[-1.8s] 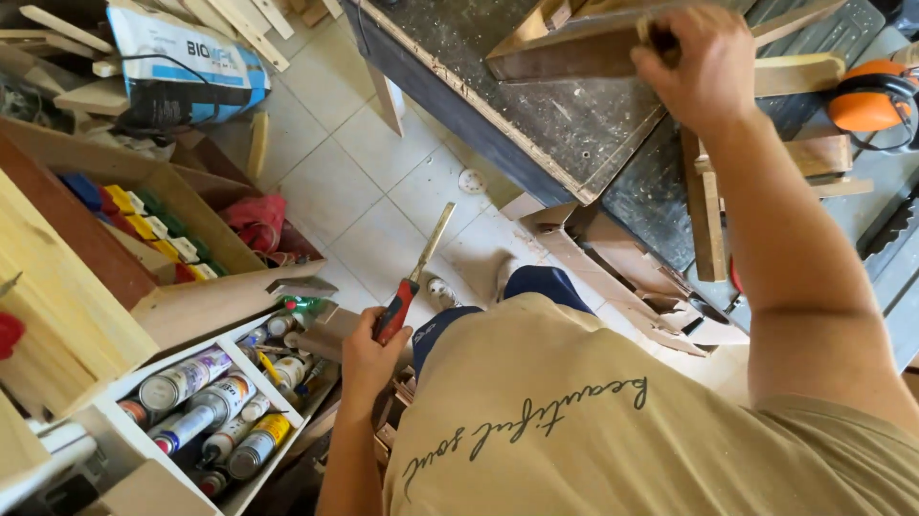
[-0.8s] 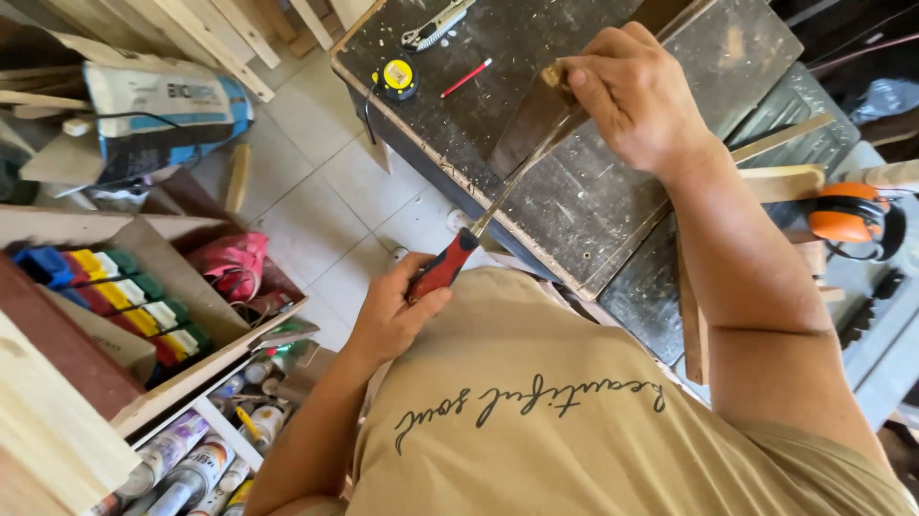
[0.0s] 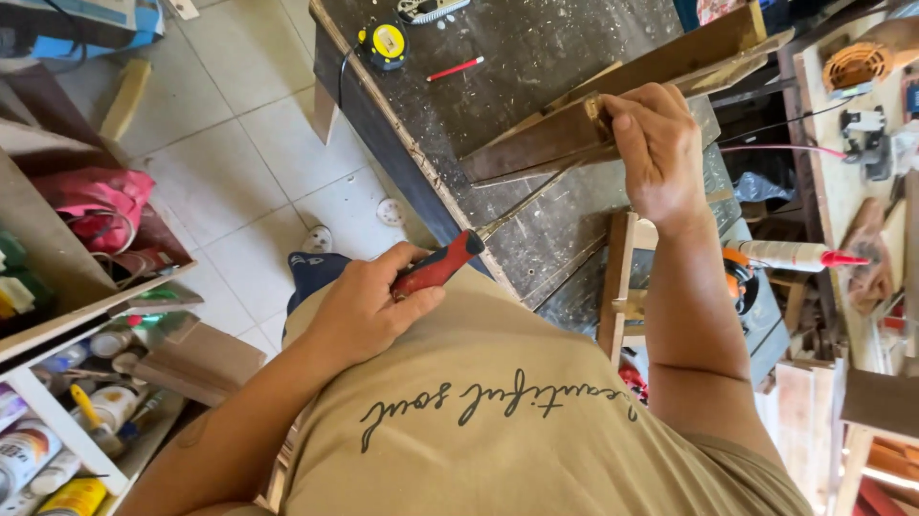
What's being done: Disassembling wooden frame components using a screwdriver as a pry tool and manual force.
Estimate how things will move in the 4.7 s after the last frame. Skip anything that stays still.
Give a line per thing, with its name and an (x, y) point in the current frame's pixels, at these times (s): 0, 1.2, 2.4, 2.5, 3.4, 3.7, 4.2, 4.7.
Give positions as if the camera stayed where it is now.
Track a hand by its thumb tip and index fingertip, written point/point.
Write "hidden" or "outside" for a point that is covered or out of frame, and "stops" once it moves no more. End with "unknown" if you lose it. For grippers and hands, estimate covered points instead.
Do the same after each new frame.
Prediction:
red-handled chisel: (481, 234) (499, 235) (515, 199) (513, 201) (482, 210) (362, 179) (436, 125) (439, 121)
single wooden slat: hidden hidden hidden (596, 157) (572, 172) (570, 176) (565, 179) (611, 179)
left hand: (437, 293)/(428, 273) (450, 303)/(433, 281) (498, 250)/(465, 250) (496, 251)/(460, 251) (464, 252)/(438, 248) (343, 231)/(323, 217) (411, 153)/(408, 122) (572, 168)/(596, 135)
right hand: (621, 113)/(599, 99) (625, 104)/(602, 98) (622, 123)/(606, 96) (619, 130)/(606, 102) (587, 149)/(612, 121) (601, 163)/(617, 129) (579, 176)/(597, 142) (602, 182)/(644, 156)

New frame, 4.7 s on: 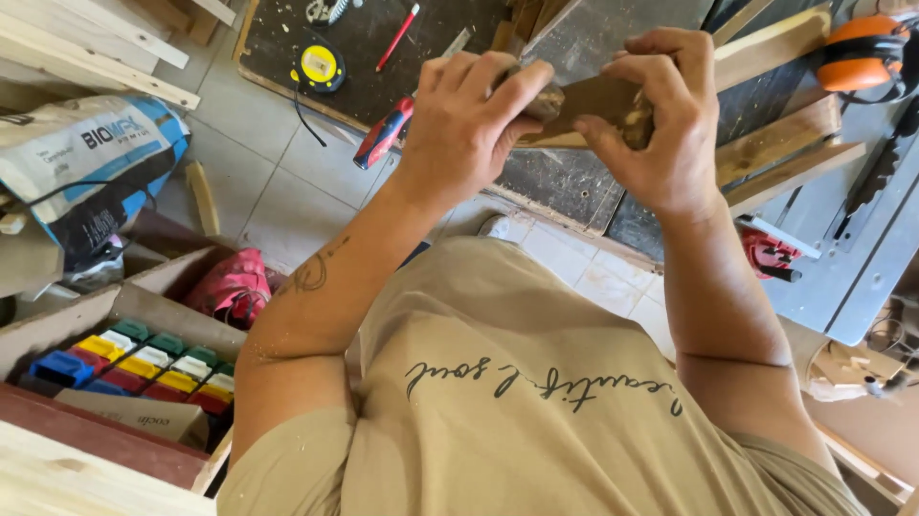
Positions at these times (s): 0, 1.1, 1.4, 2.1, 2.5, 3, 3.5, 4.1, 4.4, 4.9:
slatted wooden frame: (528, 57) (499, 82) (524, 86) (554, 96) (568, 104) (566, 96) (615, 96) (634, 90) (646, 82) (657, 36)
single wooden slat: (589, 112) (618, 156) (603, 171) (565, 185) (567, 207) (594, 224) (630, 221) (603, 222) (604, 230) (659, 230)
left hand: (542, 116)/(544, 76) (462, 62)/(457, 7) (488, 67)/(494, 17) (493, 69)/(504, 21) (507, 55)/(512, 9) (508, 51)/outside (570, 102)/(554, 60) (593, 111)/(604, 76) (602, 85)/(605, 45) (648, 80)/(684, 52)
right hand: (580, 119)/(616, 64) (708, 189)/(732, 170) (682, 209)/(716, 186) (605, 251)/(643, 221) (603, 292)/(625, 270) (642, 299)/(636, 301) (686, 300)/(718, 282) (649, 306)/(669, 290) (652, 306)/(652, 299) (731, 278)/(681, 310)

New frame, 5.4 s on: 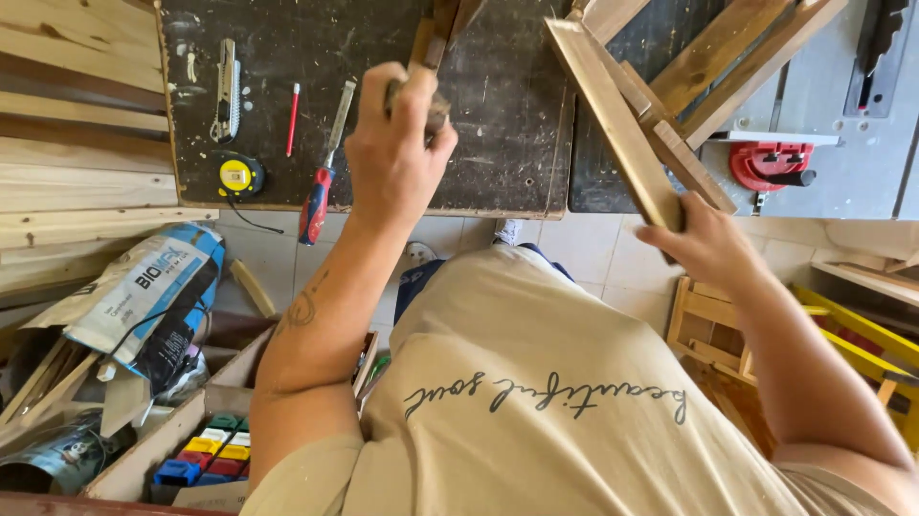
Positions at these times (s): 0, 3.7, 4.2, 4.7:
red-handled chisel: (327, 162) (310, 121) (332, 165) (255, 136)
single wooden slat: (617, 126) (479, 21) stops
left hand: (434, 109)/(427, 82) (334, 164)/(324, 149) (327, 197)/(307, 183) (271, 163)/(261, 165)

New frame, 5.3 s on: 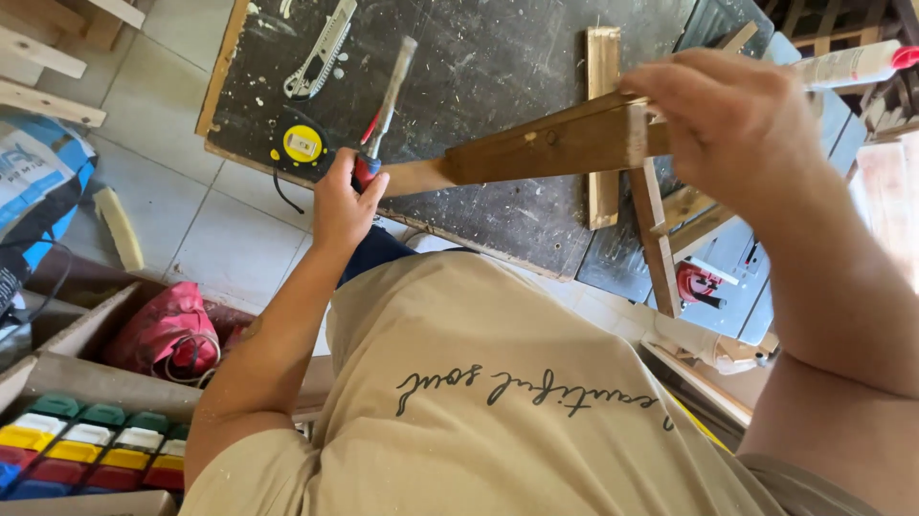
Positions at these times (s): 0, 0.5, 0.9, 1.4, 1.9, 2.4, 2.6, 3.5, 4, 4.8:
red-handled chisel: (376, 140) (340, 201) (349, 185) (283, 152) (401, 172) (495, 226) (537, 224) (489, 121) (473, 109) (474, 141)
slatted wooden frame: (574, 140) (575, 193) (563, 160) (542, 150) (586, 160) (606, 172) (613, 164) (601, 138) (588, 122) (585, 146)
left hand: (382, 175)/(363, 171) (366, 259)/(338, 235) (324, 242)/(315, 186) (219, 197)/(228, 137) (268, 181)/(339, 155) (392, 234)/(419, 196) (494, 223)/(371, 230) (363, 132)/(410, 106) (339, 132)/(377, 109) (398, 163)/(405, 139)
right hand: (680, 82)/(628, 89) (617, 166)/(606, 150) (532, 190)/(594, 144) (546, 176)/(582, 158) (547, 184)/(585, 161) (544, 191)/(572, 169) (549, 188)/(577, 162) (556, 169)/(583, 149) (557, 155)/(581, 135) (558, 168)/(589, 155)

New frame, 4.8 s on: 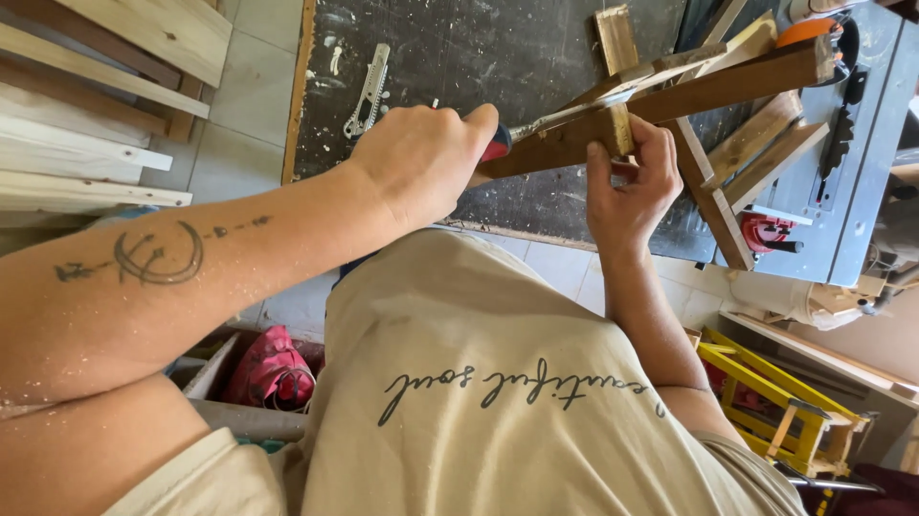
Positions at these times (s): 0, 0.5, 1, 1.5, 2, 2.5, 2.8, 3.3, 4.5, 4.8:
red-handled chisel: (521, 132) (523, 131) (520, 141) (490, 125) (403, 213) (441, 208) (446, 202) (452, 179) (503, 126) (500, 128)
slatted wooden frame: (617, 115) (612, 118) (587, 109) (558, 105) (544, 125) (537, 128) (541, 125) (568, 106) (593, 94) (592, 109)
left hand: (462, 164)/(465, 144) (475, 188)/(465, 146) (447, 171)/(464, 141) (452, 166)/(453, 143) (383, 260)/(362, 238) (422, 247)/(412, 224) (433, 245)/(414, 219) (429, 217)/(415, 188) (422, 168)/(451, 137) (444, 154)/(461, 150)
right hand: (597, 139)/(623, 121) (596, 145)/(617, 126) (591, 151)/(610, 131) (597, 136)/(619, 122) (615, 149)/(636, 122) (612, 118)/(630, 112) (620, 108)/(634, 127) (628, 98)/(640, 106) (633, 87)/(647, 143) (630, 88)/(642, 141)

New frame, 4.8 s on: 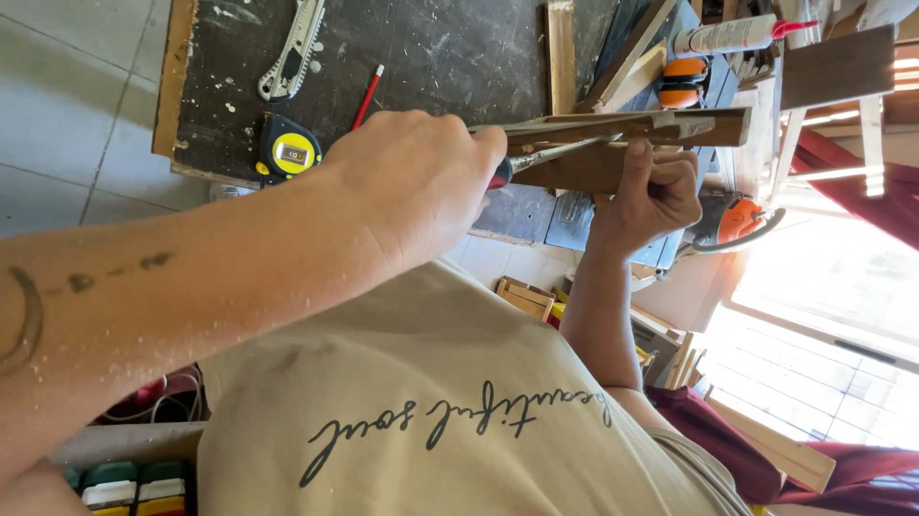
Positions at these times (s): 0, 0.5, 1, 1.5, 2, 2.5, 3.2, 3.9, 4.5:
red-handled chisel: (523, 162) (524, 159) (521, 160) (496, 161) (493, 160) (498, 160) (497, 162) (503, 168) (500, 161)
left hand: (453, 181)/(466, 173) (442, 168)/(469, 154) (471, 187)/(470, 162) (418, 167)/(436, 160) (410, 172)/(437, 159) (423, 185)/(444, 160) (429, 175)/(445, 163) (432, 179)/(449, 169) (429, 175)/(450, 158)

